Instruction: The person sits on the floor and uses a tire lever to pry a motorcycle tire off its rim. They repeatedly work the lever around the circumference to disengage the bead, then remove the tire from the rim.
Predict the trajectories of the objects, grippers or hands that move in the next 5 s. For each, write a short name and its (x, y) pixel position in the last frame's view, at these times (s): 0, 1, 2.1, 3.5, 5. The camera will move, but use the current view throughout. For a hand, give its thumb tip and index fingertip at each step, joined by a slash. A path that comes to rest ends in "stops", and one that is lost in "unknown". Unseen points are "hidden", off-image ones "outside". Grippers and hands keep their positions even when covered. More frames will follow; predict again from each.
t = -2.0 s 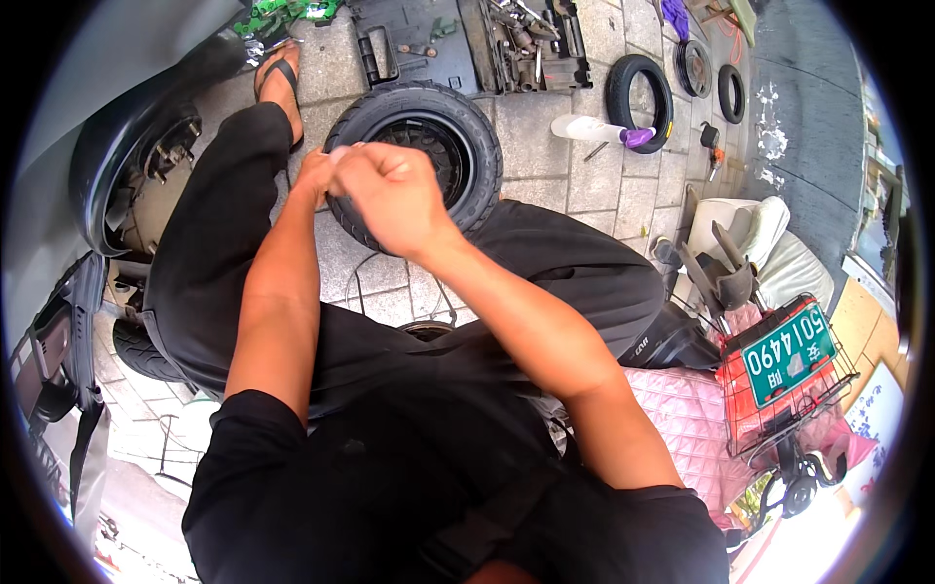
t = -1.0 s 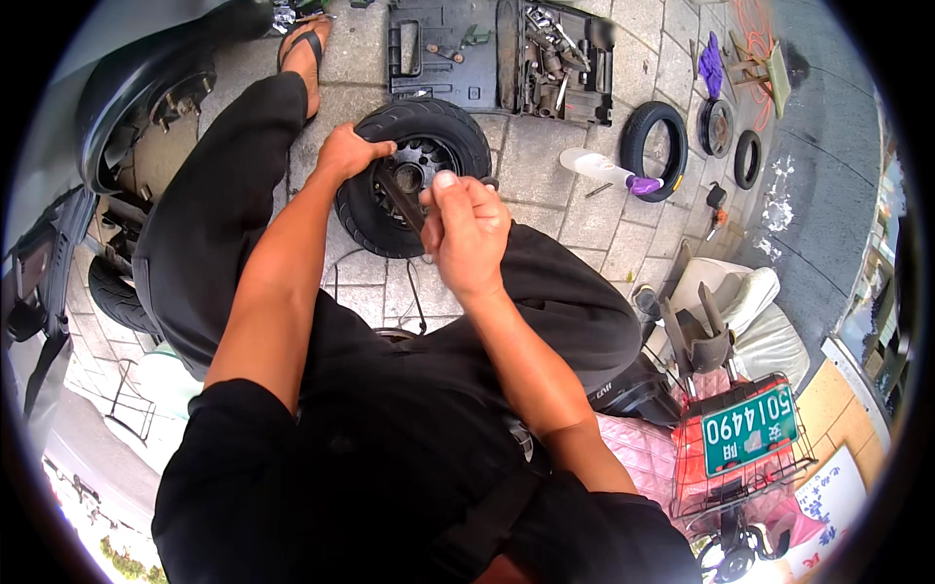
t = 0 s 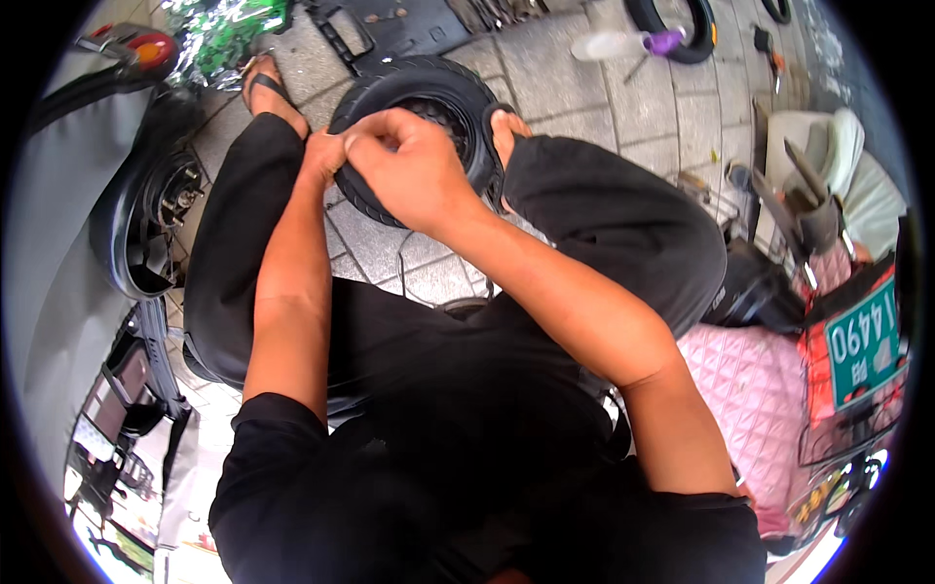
black treaded scooter tire: (415, 140) (412, 142) (417, 143) (409, 146) (401, 153)
black metal wheel rim: (424, 134) (419, 135) (420, 145) (415, 147) (409, 149)
flat steel tire lever: hidden hidden (426, 175) (302, 107) (314, 76)
left hand: (372, 124)/(358, 133) (368, 124)/(354, 132) (370, 125)/(361, 131) (375, 124)/(366, 130) (328, 113)/(348, 108)
right hand: (354, 134)/(355, 147) (386, 182)/(387, 199) (450, 202)/(453, 217) (280, 58)/(305, 72) (220, 41)/(227, 38)

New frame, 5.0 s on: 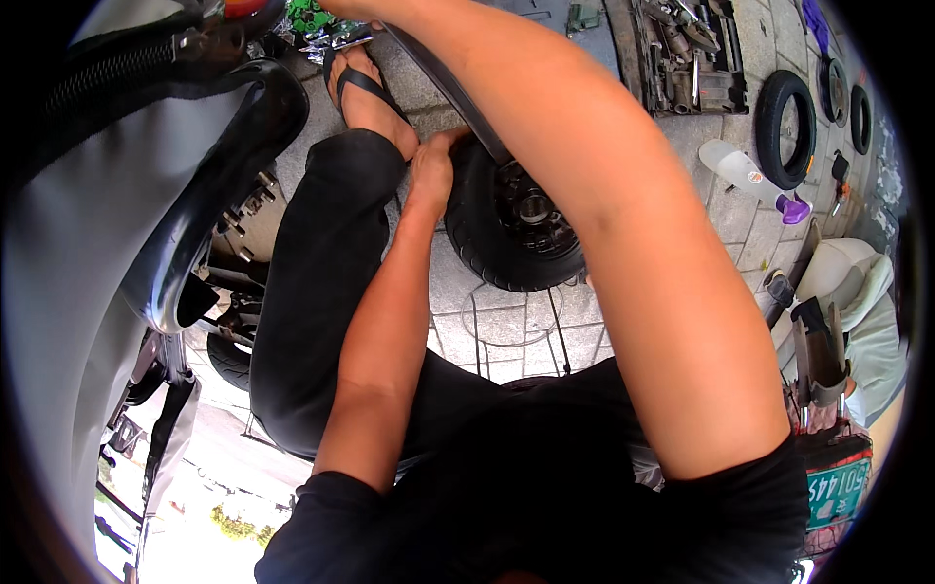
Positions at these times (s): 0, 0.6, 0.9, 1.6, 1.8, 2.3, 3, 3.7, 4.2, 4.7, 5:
black treaded scooter tire: (519, 209) (532, 193) stops
flat steel tire lever: (446, 85) (510, 86) (565, 93) (602, 144) (606, 197) (557, 257) (532, 244) (541, 242) (542, 227) (551, 248) (558, 253)
left hand: (448, 134)/(467, 131) (496, 120)/(479, 108) (509, 124)/(481, 107) (507, 120)/(481, 104) (506, 121)/(480, 102) (509, 122)/(482, 105) (509, 119)/(477, 102) (513, 122)/(470, 109) (517, 123)/(452, 116) (513, 124)/(451, 116) (514, 125)/(458, 121)
right hand: outside outside outside (726, 88)/(704, 91) (724, 182)/(690, 174) (574, 260)/(561, 292) (542, 270)/(544, 297) (560, 268)/(575, 281) (566, 247)/(580, 262) (586, 283)/(587, 283) (594, 277)/(577, 253)

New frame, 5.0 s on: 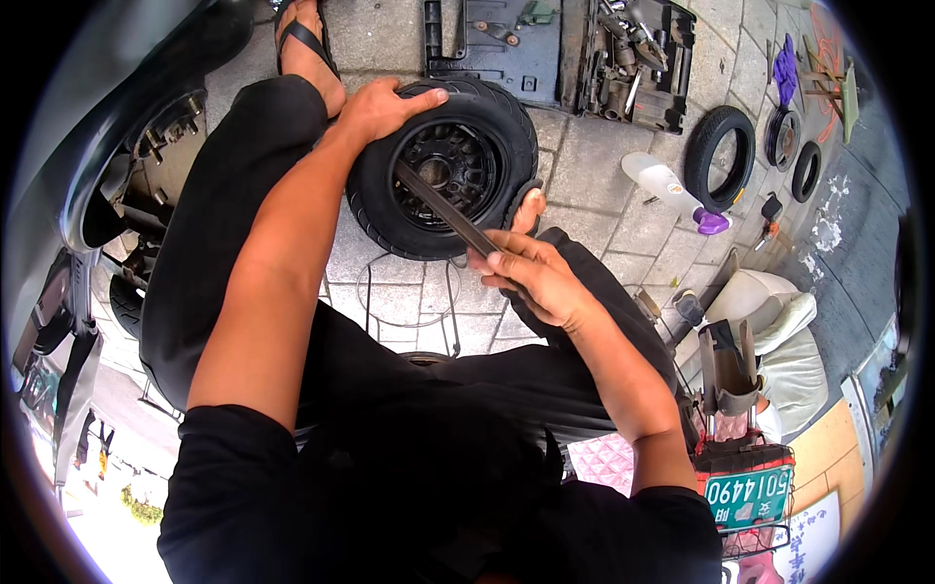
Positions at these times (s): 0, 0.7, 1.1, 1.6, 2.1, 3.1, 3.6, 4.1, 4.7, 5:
black treaded scooter tire: (443, 168) (440, 167) (434, 166) (439, 163) (434, 158) (428, 156) (413, 183) (449, 239) (459, 265) (461, 264)
black metal wheel rim: (441, 172) (439, 172) (431, 170) (436, 170) (459, 148) (451, 147) (419, 194) (423, 203) (439, 229) (444, 223)
flat steel tire lever: (460, 223) hidden hidden hidden hidden hidden (460, 291) (509, 250) (515, 263) (509, 261)
left hand: (444, 98)/(393, 89) (441, 95)/(400, 98) (429, 93)/(388, 94) (399, 75)/(375, 76) (375, 143)/(355, 138) (373, 142)/(361, 135) (369, 164)/(320, 132) (447, 253)/(434, 220) (452, 303)/(427, 225) (448, 306)/(426, 216)
right hand: (493, 251)/(480, 229) (268, 180)/(261, 187) (324, 223)/(311, 228) (358, 209)/(344, 225) (353, 204)/(328, 214) (359, 200)/(359, 179) (473, 298)/(466, 290) (507, 262)/(523, 261) (506, 267)/(517, 262) (499, 266)/(511, 262)

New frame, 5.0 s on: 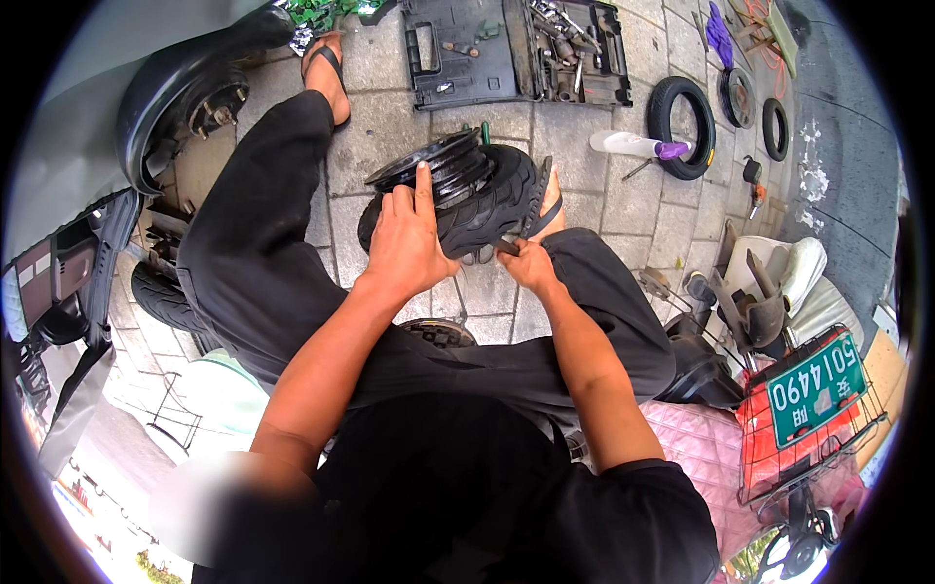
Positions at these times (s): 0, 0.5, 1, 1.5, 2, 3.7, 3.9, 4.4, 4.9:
black treaded scooter tire: (453, 209) (453, 204) (459, 194) (457, 191) (466, 188) (479, 199) (482, 205) (458, 215) (452, 207)
black metal wheel rim: (432, 168) (436, 164) (432, 154) (430, 150) (432, 152) (388, 171) (388, 171) (393, 187) (407, 193)
flat steel tire lever: (507, 247) (494, 246) (479, 245) (474, 250) (474, 247) (503, 261) (476, 274) stops
left hand: (448, 258)/(417, 165) (446, 252)/(434, 158) (446, 246)/(435, 158) (448, 246)/(449, 159) (451, 246)/(450, 167) (464, 245)/(448, 175) (475, 259)/(459, 185) (383, 199)/(353, 147) (422, 215)/(381, 171)
right hand: (499, 253)/(510, 253) (488, 254)/(496, 252) (471, 248)/(478, 246) (457, 265)/(462, 272) (457, 264)/(460, 271) (514, 240)/(508, 245) (545, 186)/(505, 192) (487, 199)/(483, 185) (463, 198)/(473, 178)

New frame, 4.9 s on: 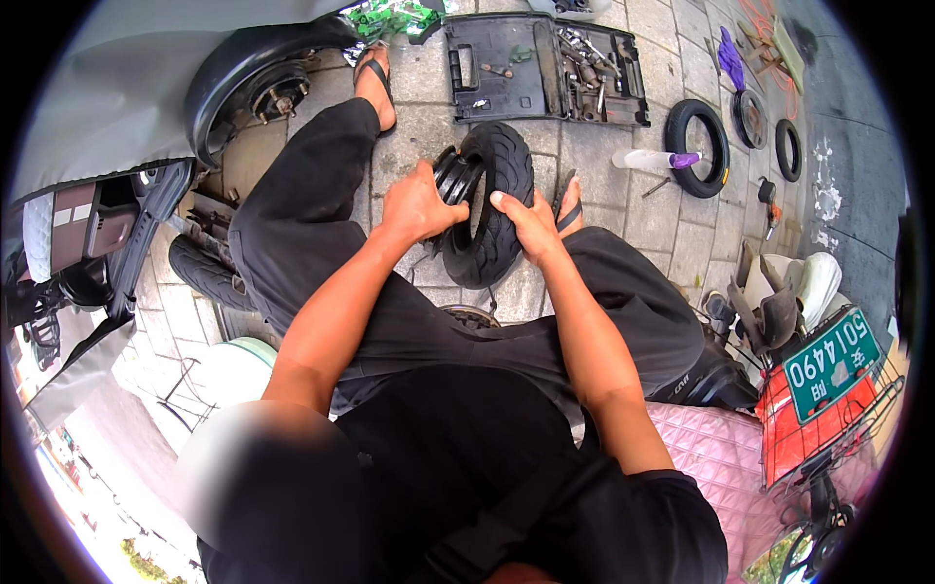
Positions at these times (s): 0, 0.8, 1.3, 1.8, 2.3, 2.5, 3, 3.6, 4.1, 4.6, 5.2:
black metal wheel rim: (450, 187) (439, 181) (451, 174) (412, 170) (403, 167) (411, 181) (455, 189) (466, 180) (474, 184) (475, 192) (474, 198)
left hand: (462, 209)/(426, 170) (428, 135)/(434, 149) (416, 196)/(426, 157) (403, 203)/(420, 181) (414, 177)/(372, 144) (418, 184)/(387, 151) (464, 207)/(432, 174) (485, 191)/(446, 177) (491, 170)/(458, 171) (508, 184)/(476, 182) (488, 182)/(461, 188)
right hand: (498, 196)/(507, 183) (501, 169)/(498, 170) (507, 179)/(505, 174) (506, 187)/(506, 181) (492, 190)/(501, 179) (494, 189)/(499, 179) (497, 185)/(499, 177) (514, 183)/(512, 177) (511, 189)/(509, 183) (516, 205)/(515, 196) (513, 193)/(499, 204)

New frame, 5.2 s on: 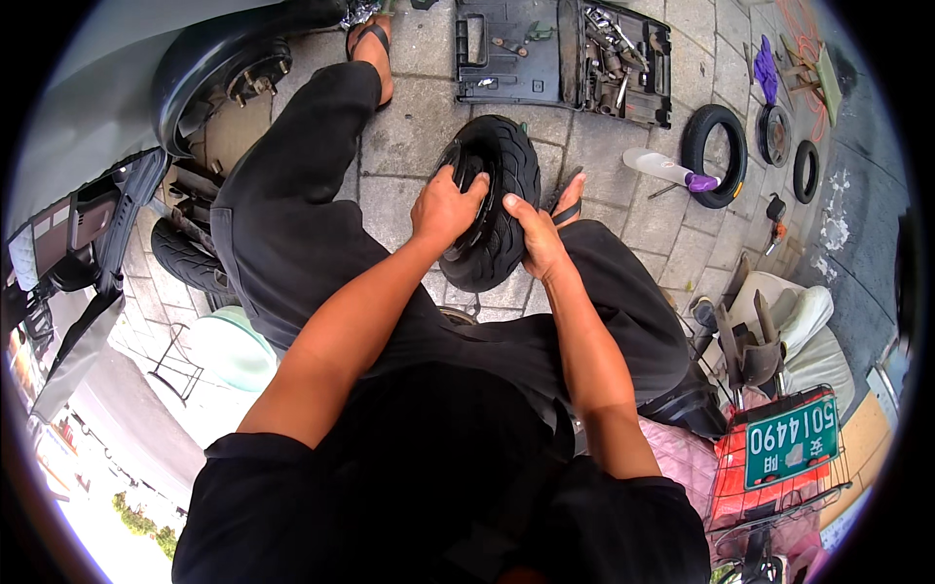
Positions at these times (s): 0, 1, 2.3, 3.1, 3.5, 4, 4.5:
black treaded scooter tire: (489, 203) (486, 202) (503, 180) (493, 176) (507, 167) (498, 179) (507, 175)
black metal wheel rim: (467, 197) (462, 195) (478, 174) (467, 172) (484, 164) (472, 173) (481, 166)
left hand: (485, 179)/(456, 178) (476, 176)/(457, 176) (492, 146)/(473, 151) (493, 136)/(474, 142) (491, 121)/(473, 128) (490, 137)/(471, 141) (525, 151)/(495, 132)
right hand: (510, 198)/(495, 201) (511, 176)/(524, 167) (640, 111)/(611, 104) (578, 91)/(546, 82) (659, 88)/(630, 80) (548, 118)/(536, 120) (563, 120)/(536, 126)

